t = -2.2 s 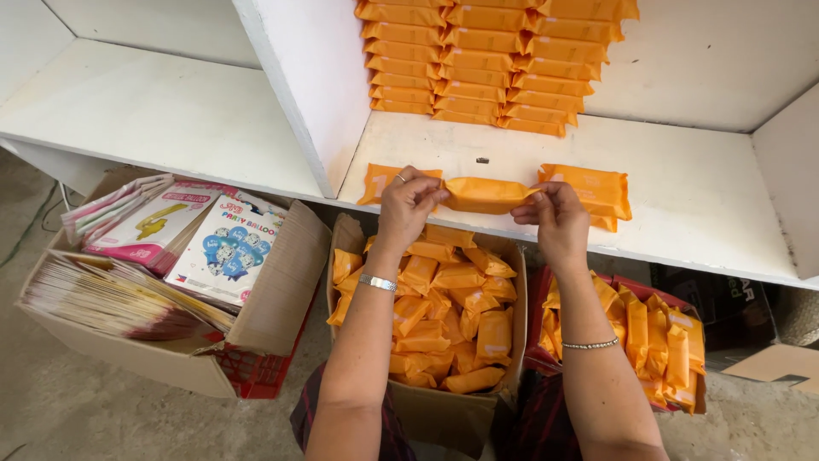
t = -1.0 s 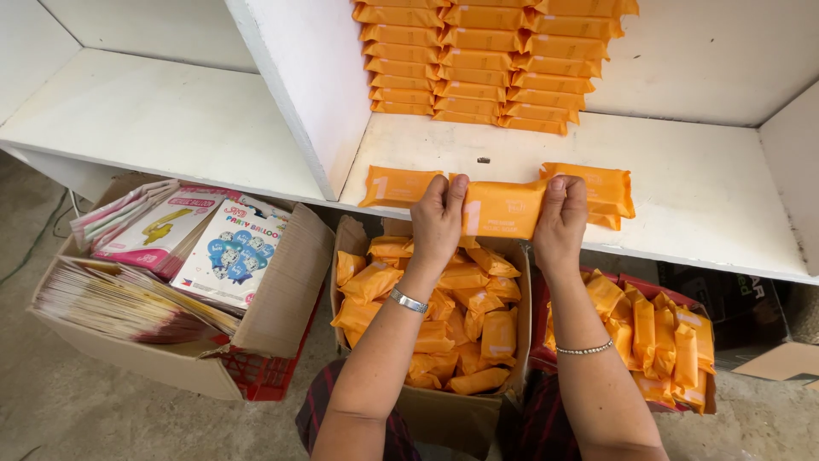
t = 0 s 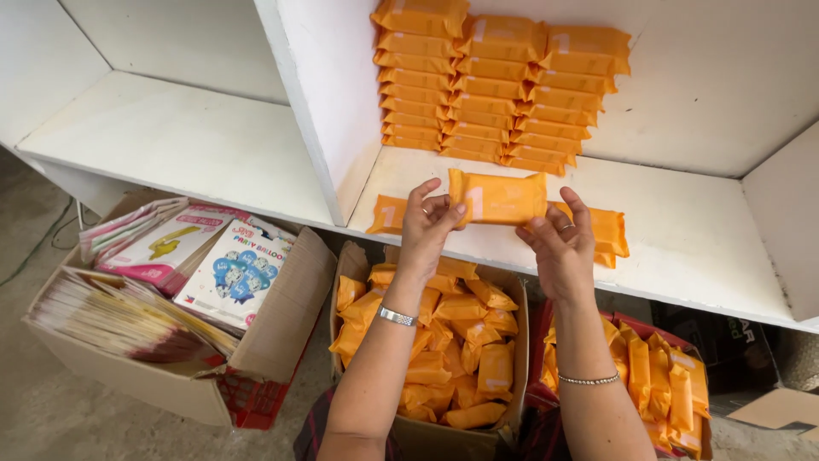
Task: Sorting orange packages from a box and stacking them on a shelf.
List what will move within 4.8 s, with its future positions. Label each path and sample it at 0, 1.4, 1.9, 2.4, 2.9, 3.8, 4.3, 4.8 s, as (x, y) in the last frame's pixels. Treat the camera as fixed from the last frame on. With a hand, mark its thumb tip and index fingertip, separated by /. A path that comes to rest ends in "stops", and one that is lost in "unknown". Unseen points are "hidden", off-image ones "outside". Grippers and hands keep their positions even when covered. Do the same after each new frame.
orange packet: (498, 199) (509, 25) (510, 26) (511, 29) (504, 30) (488, 32) stops
orange packet: (392, 215) (392, 215) (392, 215) (392, 215) (392, 215) (400, 224) (414, 215) (445, 199)
left hand: (463, 203)/(447, 183) (470, 34)/(471, 17) (468, 42)/(468, 24) (463, 51)/(464, 26) (421, 134)/(423, 122) (374, 208)/(370, 220) (385, 192)/(394, 208) (414, 175)/(410, 190)
right hand: (544, 215)/(561, 193) (544, 42)/(549, 25) (543, 45)/(550, 29) (543, 53)/(554, 35) (495, 118)/(496, 107) (436, 218)/(439, 229) (458, 194)/(450, 211) (500, 171)/(502, 183)

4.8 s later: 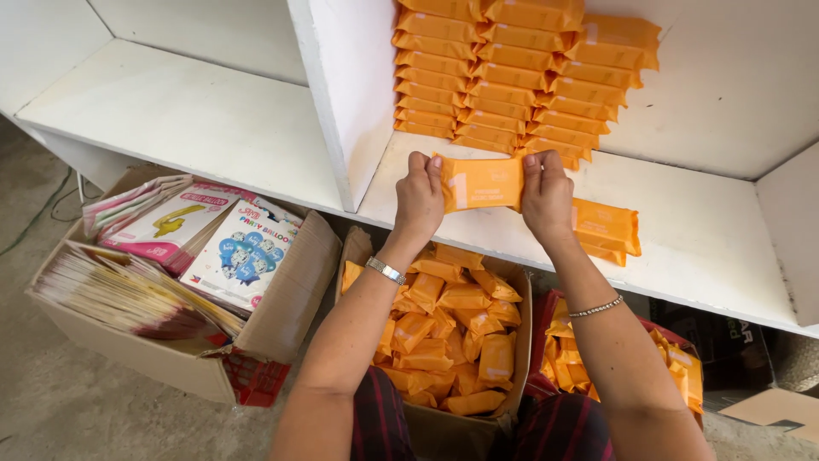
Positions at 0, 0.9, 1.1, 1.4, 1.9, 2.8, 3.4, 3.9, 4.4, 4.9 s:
orange packet: (482, 183) (546, 166) (560, 152) (617, 93) (633, 26) (626, 25) hidden hidden hidden hidden
left hand: (439, 157)/(432, 172) (499, 138)/(494, 153) (506, 117)/(507, 140) (561, 87)/(556, 71) (571, 20)/outside (580, 20)/(585, 14) (533, 141)/(546, 132) (421, 280)/(422, 278) (374, 298)/(370, 270) (414, 304)/(404, 269)
right hand: (529, 156)/(529, 169) (602, 139)/(595, 153) (622, 125)/(611, 142) (683, 74)/(658, 91) (678, 23)/(680, 25) (674, 26)/(677, 28) (633, 117)/(628, 111) (457, 289)/(454, 285) (429, 302)/(427, 304) (456, 292)/(453, 270)

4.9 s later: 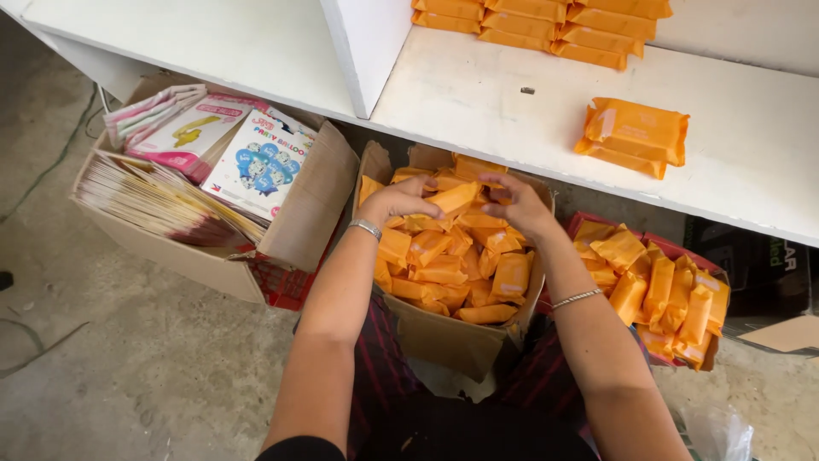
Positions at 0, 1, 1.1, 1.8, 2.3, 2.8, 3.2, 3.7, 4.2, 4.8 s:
orange packet: (452, 200) (503, 187) (508, 174) (525, 163) (523, 167) (528, 176) (535, 180) (531, 165) (540, 152) (527, 174)
left hand: (440, 218)/(430, 184) (454, 128)/(495, 168) (466, 140)/(488, 162) (476, 129)/(471, 152) (488, 131)/(485, 157) (487, 134)/(481, 159) (500, 143)/(499, 172) (490, 150)/(488, 148) (479, 142)/(486, 152) (491, 149)/(486, 156)
right hand: (483, 206)/(482, 183) (541, 161)/(530, 162) (549, 156)/(542, 150) (582, 139)/(587, 144) (582, 141)/(565, 166) (587, 143)/(574, 164) (580, 141)/(560, 156) (600, 143)/(582, 153) (608, 145)/(610, 134) (581, 148)/(568, 147)

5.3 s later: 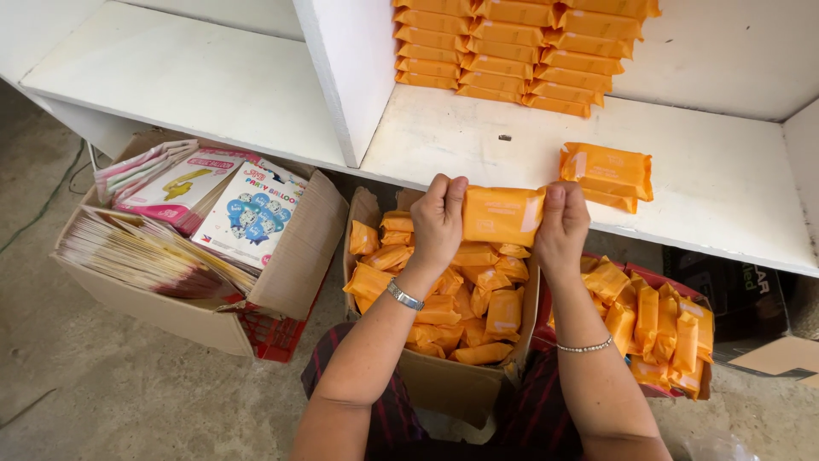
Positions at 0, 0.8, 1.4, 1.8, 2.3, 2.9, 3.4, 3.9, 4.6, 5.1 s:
orange packet: (502, 215) (499, 217) (500, 218) (500, 216) (499, 216) (475, 211) (499, 230) (496, 230) stops
left hand: (465, 180)/(453, 202) (461, 180)/(457, 199) (463, 177)/(451, 205) (462, 176)/(449, 200) (461, 180)/(454, 210) (444, 183)/(453, 180) (490, 200)/(494, 200) (500, 203)/(494, 199) (490, 198)/(489, 199) (462, 186)/(477, 208)
right hand: (558, 188)/(544, 196) (557, 195)/(547, 206) (557, 192)/(547, 209) (561, 190)/(548, 205) (554, 186)/(538, 198) (547, 189)/(534, 190) (516, 200)/(513, 200) (525, 195)/(513, 190) (521, 194)/(499, 192) (536, 188)/(500, 184)

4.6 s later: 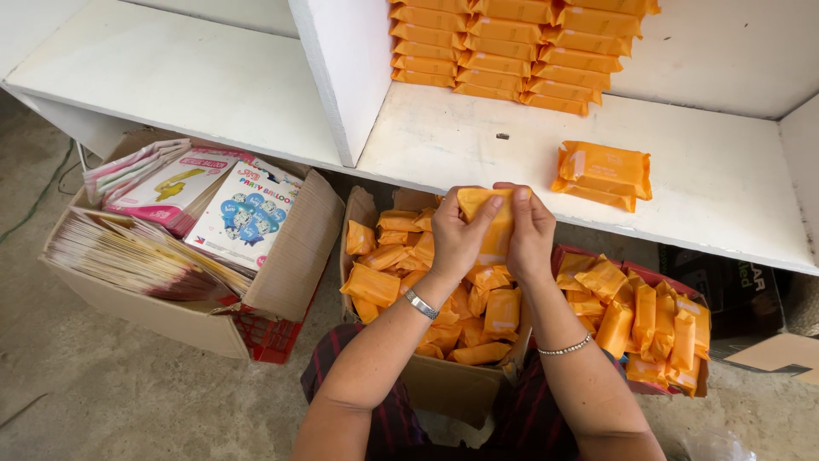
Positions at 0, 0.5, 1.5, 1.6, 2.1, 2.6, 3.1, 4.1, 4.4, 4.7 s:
orange packet: (491, 225) (492, 225) (497, 223) (497, 223) (496, 225) (493, 228) (494, 227) (525, 202) (500, 190) (496, 201)
left hand: (490, 196)/(489, 197) (462, 184)/(477, 207) (476, 186)/(480, 193) (474, 186)/(480, 195) (496, 193)/(494, 200) (498, 197)/(490, 207) (470, 181)/(471, 214) (509, 235)/(507, 213) (463, 175)/(463, 170) (452, 171)/(459, 174)
right hand: (521, 192)/(499, 190) (537, 186)/(500, 182) (528, 192)/(519, 198) (530, 191)/(522, 201) (514, 197)/(510, 201) (511, 195)/(504, 200) (531, 193)/(513, 205) (573, 178)/(563, 178) (549, 179)/(534, 184) (553, 182)/(538, 203)

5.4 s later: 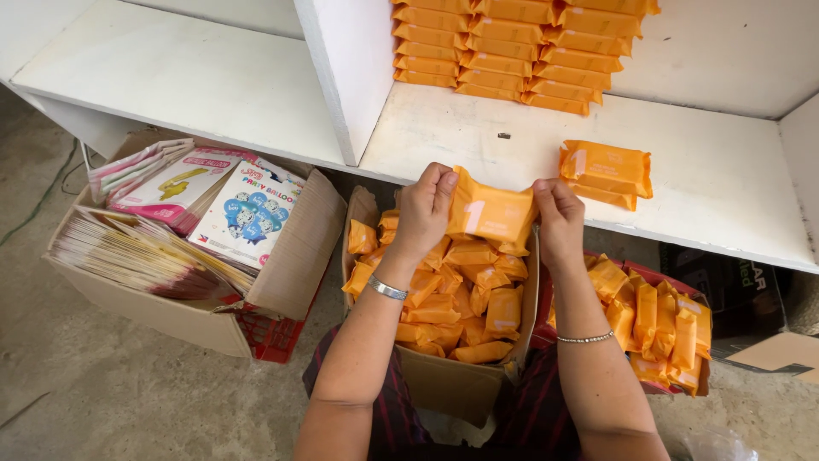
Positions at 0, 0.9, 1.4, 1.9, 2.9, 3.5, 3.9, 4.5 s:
left hand: (452, 170)/(451, 181) (482, 188)/(483, 192) (483, 189)/(484, 203) (485, 192)/(481, 211) (464, 181)/(481, 200) (467, 182)/(472, 212) (481, 191)/(483, 204) (483, 188)/(486, 197)
right hand: (547, 183)/(536, 192) (513, 195)/(516, 192) (510, 194)/(506, 198) (507, 192)/(507, 191) (527, 185)/(501, 187) (524, 186)/(503, 191) (506, 192)/(495, 198) (502, 197)/(498, 188)

